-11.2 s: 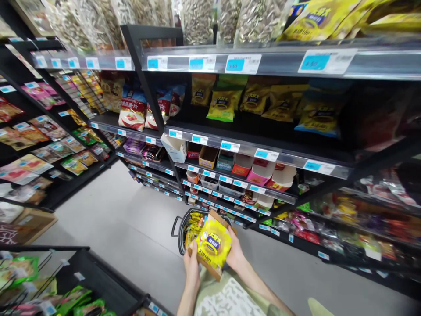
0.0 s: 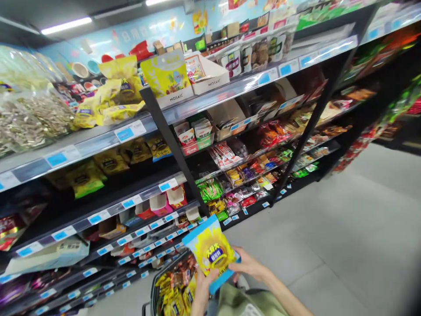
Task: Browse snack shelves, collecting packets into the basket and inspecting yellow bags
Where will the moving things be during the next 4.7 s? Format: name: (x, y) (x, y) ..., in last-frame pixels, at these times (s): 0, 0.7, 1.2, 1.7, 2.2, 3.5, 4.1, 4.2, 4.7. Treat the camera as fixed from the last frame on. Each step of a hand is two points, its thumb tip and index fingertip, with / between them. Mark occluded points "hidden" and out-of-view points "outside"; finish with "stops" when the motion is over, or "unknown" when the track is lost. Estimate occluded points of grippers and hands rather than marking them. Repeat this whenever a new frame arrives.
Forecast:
yellow snack bag with blue edges: (212, 253) (219, 250) (218, 252) (221, 246) (220, 244) (214, 242) (215, 242) stops
left hand: (216, 268)/(214, 255) (217, 277)/(203, 251) (219, 280)/(201, 256) (222, 274)/(204, 249) (222, 273)/(212, 251) (220, 273)/(210, 256) (222, 272)/(210, 257) (222, 272)/(211, 258) (224, 276)/(212, 260)
right hand: (227, 263)/(221, 248) (224, 263)/(221, 254) (226, 281)/(220, 258) unknown

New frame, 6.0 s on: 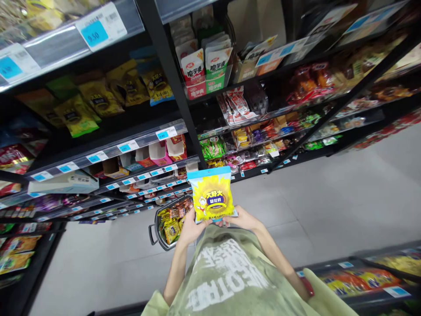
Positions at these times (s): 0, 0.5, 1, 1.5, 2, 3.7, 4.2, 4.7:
yellow snack bag with blue edges: (212, 195) (212, 195) (214, 195) (213, 195) (205, 200) hidden (174, 225) (184, 226)
left hand: (211, 219)/(205, 208) (211, 218)/(205, 206) (211, 217)/(205, 206) (211, 219)/(205, 206) (206, 220)/(197, 202) unknown
right hand: (222, 219)/(218, 222) (221, 218)/(218, 221) (222, 218)/(219, 222) (222, 219)/(218, 222) (220, 225)/(220, 226) (209, 260)/(199, 246) (209, 261)/(199, 249) (207, 254)/(196, 220)

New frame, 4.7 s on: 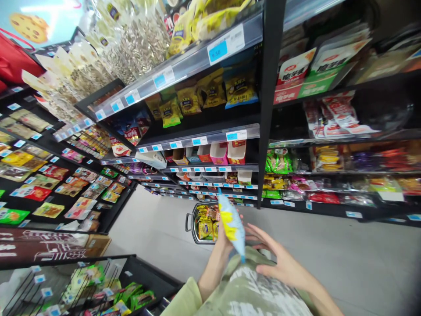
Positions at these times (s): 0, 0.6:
yellow snack bag with blue edges: (232, 225) (255, 213)
left hand: (229, 212)/(231, 206) (247, 219)/(238, 203)
right hand: (255, 265)/(248, 226) (268, 234)/(264, 238)

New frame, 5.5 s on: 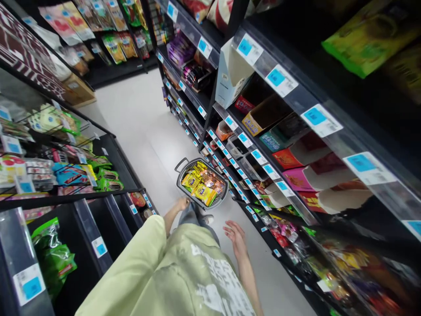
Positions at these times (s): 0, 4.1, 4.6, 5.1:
yellow snack bag with orange edges: hidden hidden (249, 263) (210, 268)

